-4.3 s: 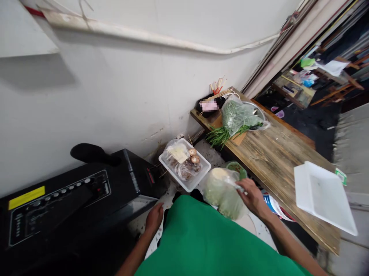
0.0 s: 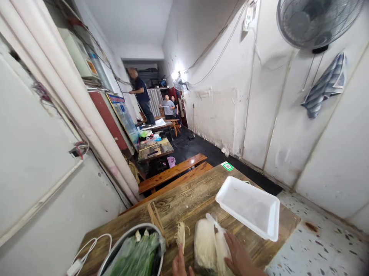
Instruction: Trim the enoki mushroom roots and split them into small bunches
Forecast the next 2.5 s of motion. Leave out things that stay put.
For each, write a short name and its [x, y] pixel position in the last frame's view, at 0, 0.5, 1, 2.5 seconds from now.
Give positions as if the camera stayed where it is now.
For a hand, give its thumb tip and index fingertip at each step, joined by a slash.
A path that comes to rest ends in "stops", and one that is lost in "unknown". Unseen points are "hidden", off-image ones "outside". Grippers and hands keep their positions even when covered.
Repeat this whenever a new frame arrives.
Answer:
clear plastic bag of enoki mushrooms: [211, 245] [211, 235] [211, 235] [216, 248]
small flat enoki bunch: [181, 236] hidden hidden [184, 209]
right hand: [228, 259]/[224, 235] [228, 248]/[221, 234] unknown

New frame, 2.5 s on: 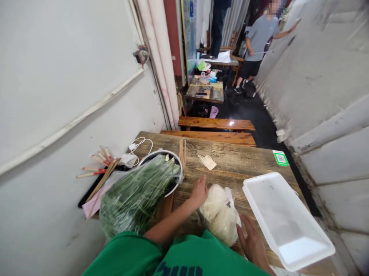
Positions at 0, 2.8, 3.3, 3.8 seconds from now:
clear plastic bag of enoki mushrooms: [220, 214] [221, 203] stops
right hand: [239, 227]/[239, 217] [218, 201]/[213, 201] unknown

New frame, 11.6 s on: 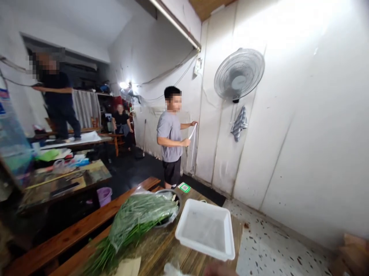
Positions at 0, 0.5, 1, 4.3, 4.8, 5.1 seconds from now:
clear plastic bag of enoki mushrooms: [173, 271] [173, 271] outside outside outside outside
steel cleaver: hidden outside [163, 265] [178, 258] stops

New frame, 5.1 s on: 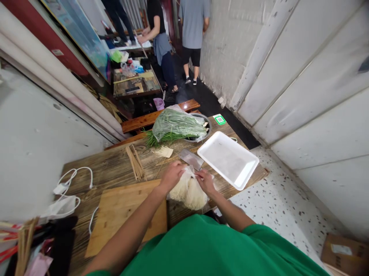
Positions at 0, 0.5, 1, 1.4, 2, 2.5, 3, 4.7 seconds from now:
left hand: [184, 170]/[186, 167] [189, 171]/[190, 173] [188, 167]/[188, 163] [189, 173]/[190, 172] [188, 172]/[189, 173] [189, 175]/[190, 176] [174, 164]/[174, 166] [195, 187]/[200, 186]
right hand: [198, 176]/[194, 175] [194, 177]/[192, 174] [194, 174]/[192, 174] [194, 175]/[192, 174] [193, 175]/[191, 173] [193, 175]/[191, 174] [193, 177]/[193, 178] [208, 189]/[206, 190]

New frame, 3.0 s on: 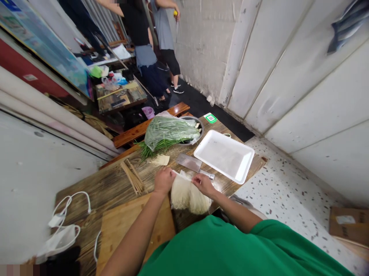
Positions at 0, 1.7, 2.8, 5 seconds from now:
clear plastic bag of enoki mushrooms: [191, 194] [193, 197] [189, 205] [196, 215]
large enoki cluster with root: [199, 198] [201, 202] [198, 208] [181, 179]
left hand: [172, 172]/[172, 174] [195, 192]/[201, 189] [186, 202]/[188, 201] [167, 206]/[162, 187]
right hand: [193, 181]/[193, 182] [209, 191]/[208, 192] [190, 191]/[194, 189] [183, 188]/[185, 159]

